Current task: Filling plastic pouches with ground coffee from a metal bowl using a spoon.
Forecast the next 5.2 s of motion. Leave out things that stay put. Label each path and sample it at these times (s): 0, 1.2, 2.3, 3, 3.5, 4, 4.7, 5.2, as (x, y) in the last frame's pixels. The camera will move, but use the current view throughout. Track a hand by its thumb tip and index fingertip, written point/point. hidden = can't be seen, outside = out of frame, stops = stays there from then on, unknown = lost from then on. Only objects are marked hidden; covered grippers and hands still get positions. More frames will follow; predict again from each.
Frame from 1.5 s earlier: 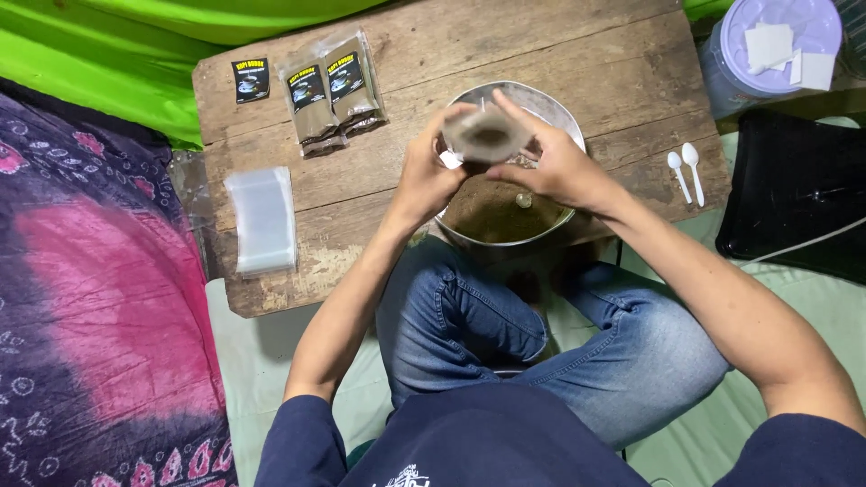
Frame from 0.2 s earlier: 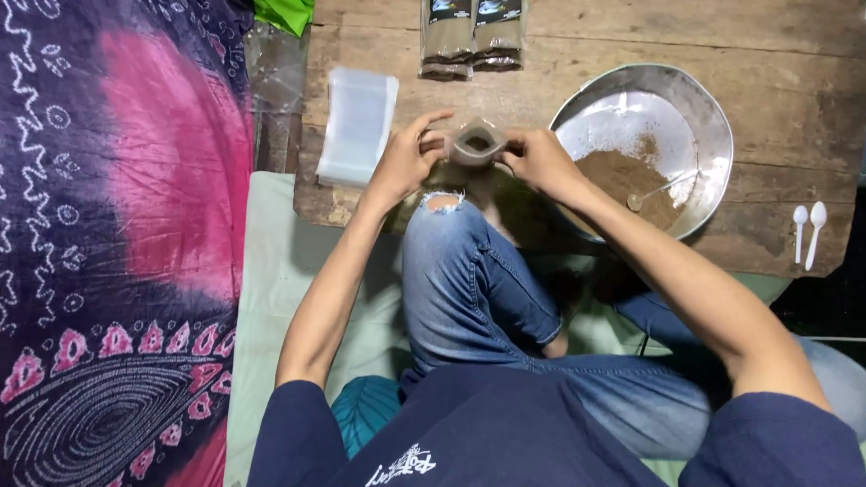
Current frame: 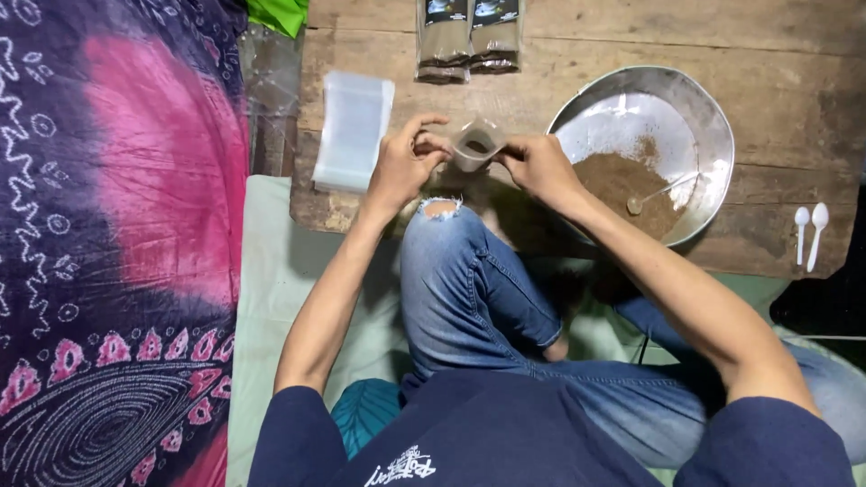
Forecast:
clear plastic pouch partly filled with coffee: (475, 145) (469, 134) (479, 134) (479, 121) (478, 133) (467, 139) (474, 132) (475, 138)
left hand: (444, 161)/(446, 121) (524, 325)/(515, 360) (449, 149)/(442, 110) (440, 134)/(440, 109) (446, 147)/(449, 114) (444, 149)/(447, 108) (441, 143)/(442, 104) (441, 151)/(444, 114)
right hand: (498, 168)/(492, 167) (521, 133)/(503, 90) (492, 154)/(483, 115) (488, 144)/(493, 133) (484, 156)/(475, 109) (500, 143)/(486, 113) (503, 142)/(494, 136) (498, 147)/(488, 141)

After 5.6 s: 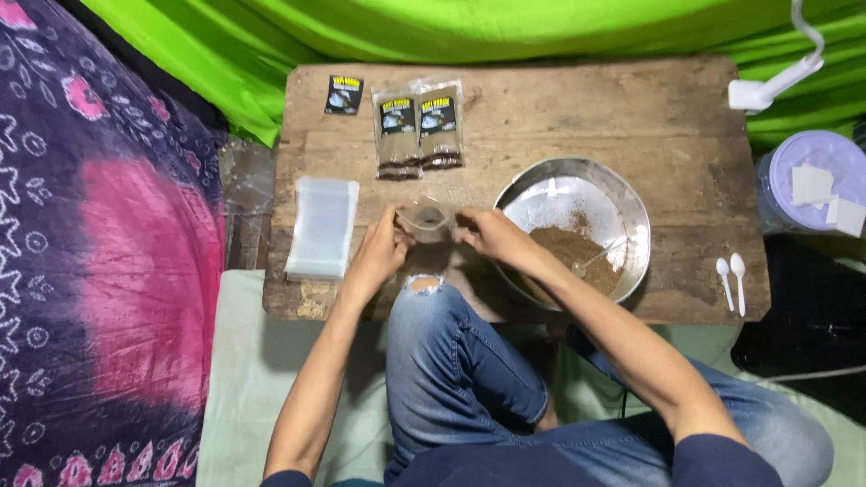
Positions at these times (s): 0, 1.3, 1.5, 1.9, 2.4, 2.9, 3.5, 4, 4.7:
clear plastic pouch partly filled with coffee: (428, 222) (436, 218) (433, 213) (431, 210) (437, 202) (438, 197) (436, 203) stops
left hand: (406, 239)/(407, 207) (410, 230)/(406, 199) (408, 226)/(404, 194) (405, 223)/(406, 194) (411, 215)/(405, 190) (413, 217)/(407, 192) (414, 221)/(409, 196) (412, 221)/(405, 191) (414, 216)/(408, 188)
right hand: (458, 239)/(450, 226) (463, 225)/(459, 227) (461, 227)/(457, 226) (453, 212)/(448, 207) (457, 214)/(457, 211) (456, 206)/(451, 198) (460, 215)/(453, 211) stops

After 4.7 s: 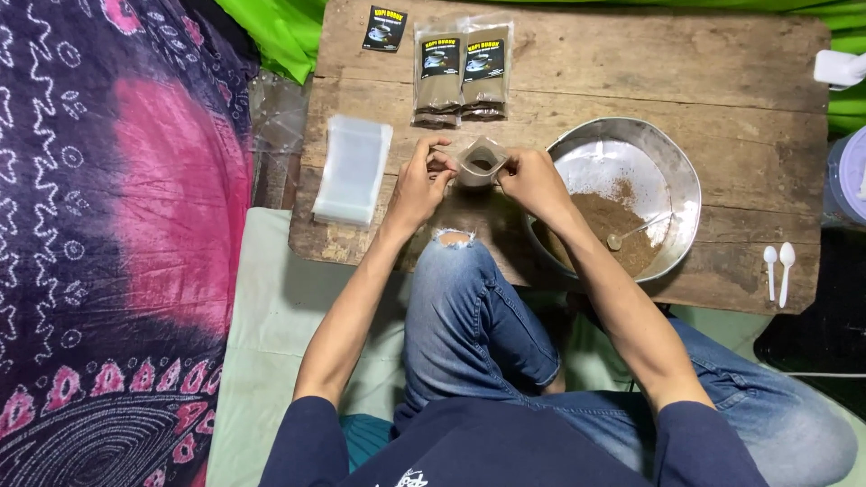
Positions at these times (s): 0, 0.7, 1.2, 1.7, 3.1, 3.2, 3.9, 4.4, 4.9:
clear plastic pouch partly filled with coffee: (479, 164) (473, 162) (474, 157) (477, 159) (644, 149) (670, 150) (686, 169) (683, 166) (666, 173)
left hand: (450, 172)/(448, 140) (451, 174)/(450, 144) (446, 169)/(443, 135) (450, 176)/(448, 137) (601, 193)/(638, 124) (623, 198)/(657, 116) (659, 216)/(688, 116) (646, 214)/(680, 127) (646, 215)/(667, 149)
right hand: (499, 176)/(495, 174) (497, 174)/(496, 171) (499, 172)/(496, 167) (494, 175)/(495, 165) (629, 198)/(635, 176) (644, 209)/(660, 176) (661, 236)/(706, 136) (631, 225)/(652, 192) (655, 202)/(652, 176)

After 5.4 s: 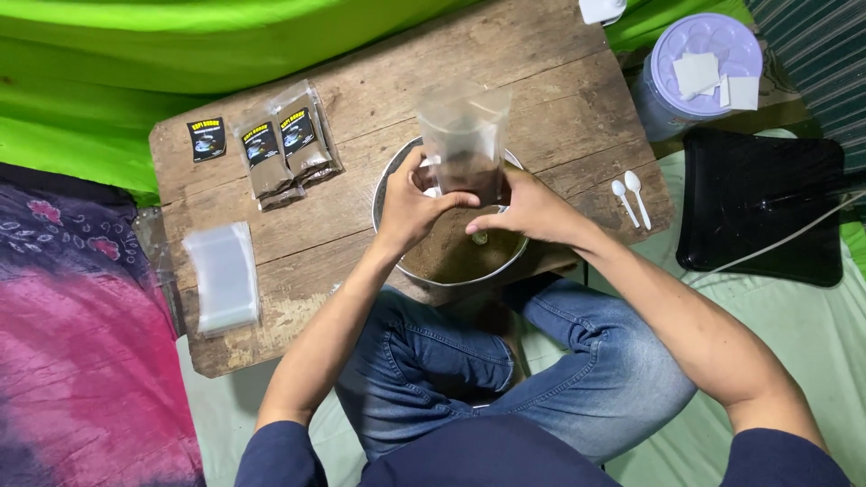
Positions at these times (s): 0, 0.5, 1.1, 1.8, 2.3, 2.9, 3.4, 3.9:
clear plastic pouch partly filled with coffee: (467, 146) (458, 168) (413, 152) (453, 179) (450, 178) (448, 183) (444, 179) (424, 176)
left hand: (480, 205)/(451, 156) (477, 211)/(454, 160) (462, 176)/(395, 139) (486, 218)/(429, 145) (465, 216)/(427, 149) (468, 216)/(441, 152) (461, 218)/(438, 149) (459, 204)/(424, 139)
right hand: (475, 229)/(472, 188) (461, 226)/(466, 195) (517, 202)/(512, 185) (507, 199)/(505, 196) (506, 198)/(507, 193) (500, 205)/(503, 201) stops

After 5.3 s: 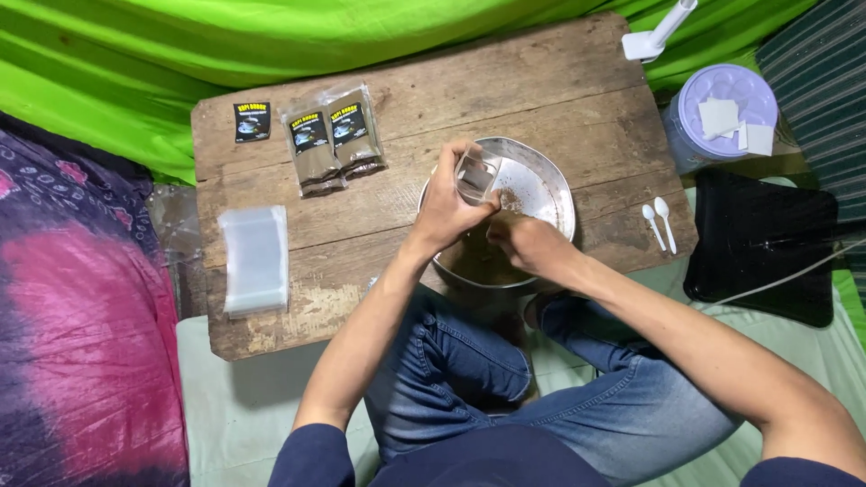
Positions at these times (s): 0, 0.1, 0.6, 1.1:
right hand: (499, 238)/(491, 235) (500, 246)/(497, 241) (532, 227)/(526, 216) (549, 209)/(544, 202)

